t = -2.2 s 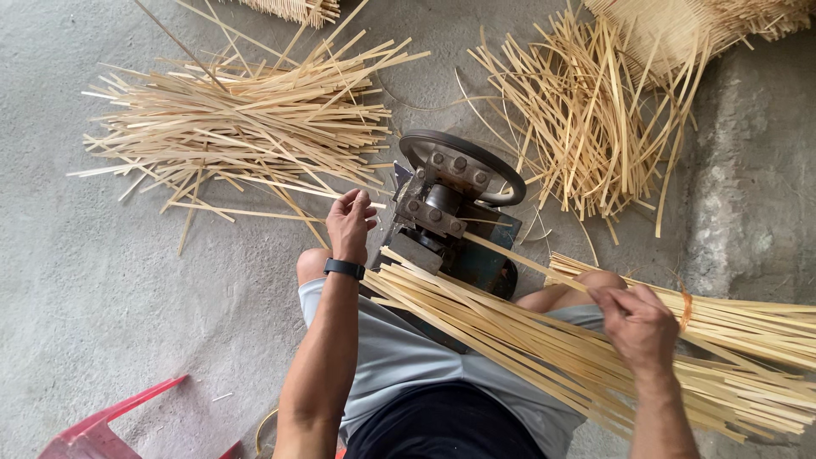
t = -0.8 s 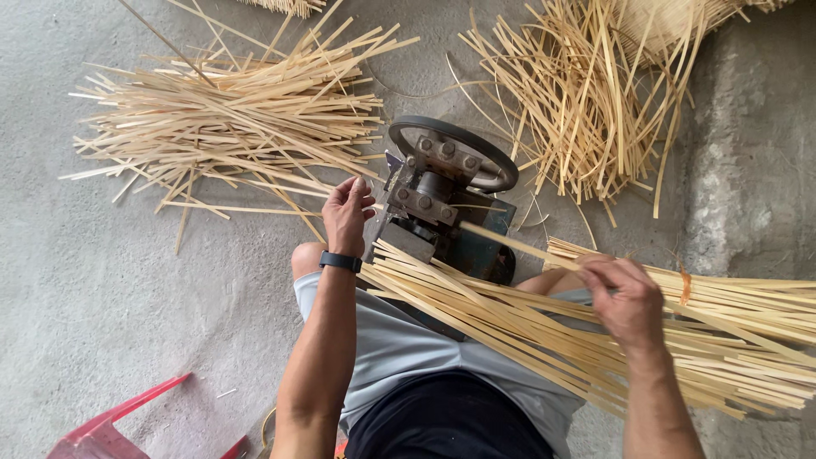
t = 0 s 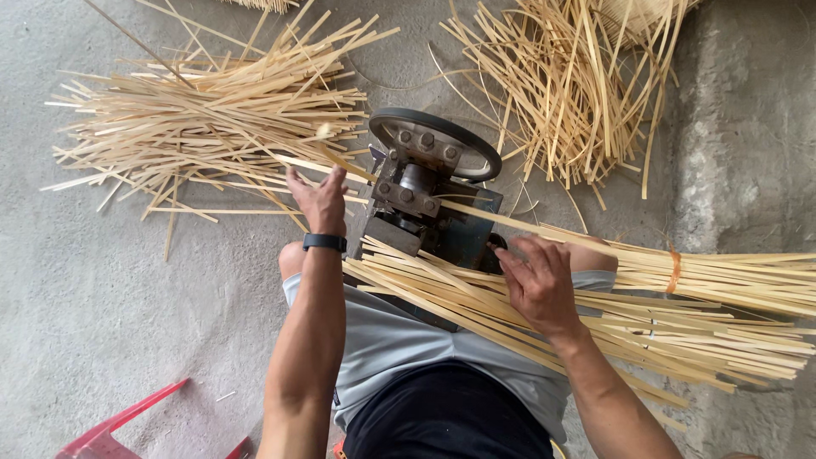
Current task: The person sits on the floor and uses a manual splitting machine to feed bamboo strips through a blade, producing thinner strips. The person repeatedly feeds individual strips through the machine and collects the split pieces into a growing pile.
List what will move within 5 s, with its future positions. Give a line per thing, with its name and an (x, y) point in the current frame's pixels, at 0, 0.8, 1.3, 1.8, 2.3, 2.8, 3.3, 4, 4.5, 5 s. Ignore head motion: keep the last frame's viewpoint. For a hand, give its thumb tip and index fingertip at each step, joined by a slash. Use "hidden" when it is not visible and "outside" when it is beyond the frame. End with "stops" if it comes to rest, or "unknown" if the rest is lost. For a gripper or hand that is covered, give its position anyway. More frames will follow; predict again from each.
flat bamboo strip: (491, 217) (164, 97) hidden hidden hidden hidden hidden hidden hidden hidden
flat bamboo strip: hidden (594, 295) (607, 268) (345, 168) hidden hidden hidden hidden hidden hidden
flat bamboo strip: hidden hidden hidden hidden (603, 290) (617, 266) (502, 222) hidden hidden hidden
flat bamboo strip: hidden hidden hidden hidden hidden hidden hidden (609, 275) (536, 238) (231, 120)
bunch of thin split bamboo strips: hidden hidden (293, 154) (320, 152) (278, 154) (285, 153) (291, 160) (287, 155) (294, 151) (289, 144)
left hand: (338, 160)/(296, 157) (282, 145)/(296, 135) (321, 162)/(326, 164) (336, 146)/(345, 152) (292, 153)/(300, 155) (285, 159)/(315, 163) (322, 153)/(327, 159) (315, 153)/(330, 156) (331, 153)/(340, 158) (325, 144)/(340, 143)
right hand: (501, 267)/(501, 254) (566, 293)/(567, 286) (540, 259)/(550, 244) (510, 284)/(517, 270) (573, 288)/(574, 282) (577, 260)/(587, 252) (504, 273)/(506, 258) (607, 278)/(613, 275) (526, 243)/(534, 234) (506, 221)/(515, 199)

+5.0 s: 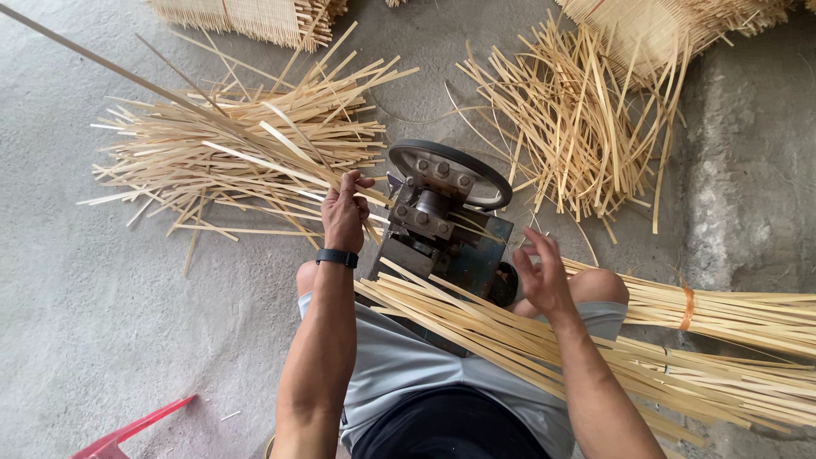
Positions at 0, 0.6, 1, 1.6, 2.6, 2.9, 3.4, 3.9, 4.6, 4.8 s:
flat bamboo strip: hidden hidden (554, 329) (620, 299) hidden hidden hidden hidden hidden hidden
flat bamboo strip: hidden hidden hidden hidden (630, 305) (508, 257) hidden hidden hidden hidden
flat bamboo strip: hidden hidden hidden hidden hidden hidden (575, 339) (611, 312) (463, 228) (349, 185)
bunch of thin split bamboo strips: (312, 170) (284, 184) (291, 186) (304, 186) (312, 182) (318, 178) (321, 178) (313, 178) (324, 173) (321, 173)
left hand: (346, 170)/(360, 170) (302, 180)/(318, 178) (308, 185)/(323, 183) (324, 186)/(341, 189) (342, 182)/(348, 190) (353, 183)/(358, 186) (355, 182)/(361, 185) (341, 181)/(346, 184) (361, 181)/(367, 182) (356, 178)/(362, 182)
right hand: (516, 249)/(525, 228) (584, 239)/(576, 225) (497, 313)/(502, 309) (562, 277)/(571, 275) (564, 284)/(569, 278) (492, 291)/(497, 276) (506, 321)/(507, 314) (573, 317)/(579, 307) (505, 303)/(508, 292) (525, 309)/(527, 305)

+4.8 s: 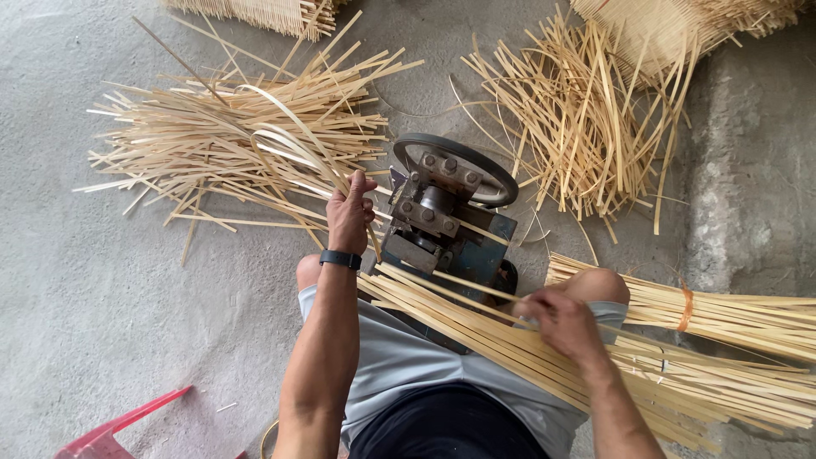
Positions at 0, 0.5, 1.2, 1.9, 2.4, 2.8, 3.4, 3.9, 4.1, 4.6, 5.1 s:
flat bamboo strip: (599, 325) (621, 301) hidden hidden hidden hidden hidden hidden hidden hidden hidden
flat bamboo strip: hidden hidden (606, 316) (462, 226) hidden hidden hidden hidden hidden hidden hidden
flat bamboo strip: hidden hidden hidden hidden (585, 333) (630, 302) (509, 250) (231, 111) hidden hidden hidden
flat bamboo strip: hidden hidden hidden hidden hidden hidden hidden (586, 324) (624, 314) (598, 290) (292, 142)
left hand: (357, 172)/(364, 176) (358, 174)/(364, 177) (355, 176)/(362, 179) (363, 174)/(370, 177) (361, 174)/(367, 177) (358, 175)/(363, 176) (372, 174)/(378, 173) (357, 168)/(371, 168) (330, 167)/(346, 164) (357, 170)/(361, 172) (356, 167)/(370, 170)
right hand: (525, 307)/(527, 304) (543, 274)/(548, 264) (555, 309)/(558, 304) (506, 318)/(510, 312) (528, 319)/(535, 311) (606, 301)/(613, 290) (556, 292)/(574, 272) (546, 317)/(547, 309) (593, 313)/(594, 308) (549, 282)/(557, 264) (528, 314)/(532, 307)

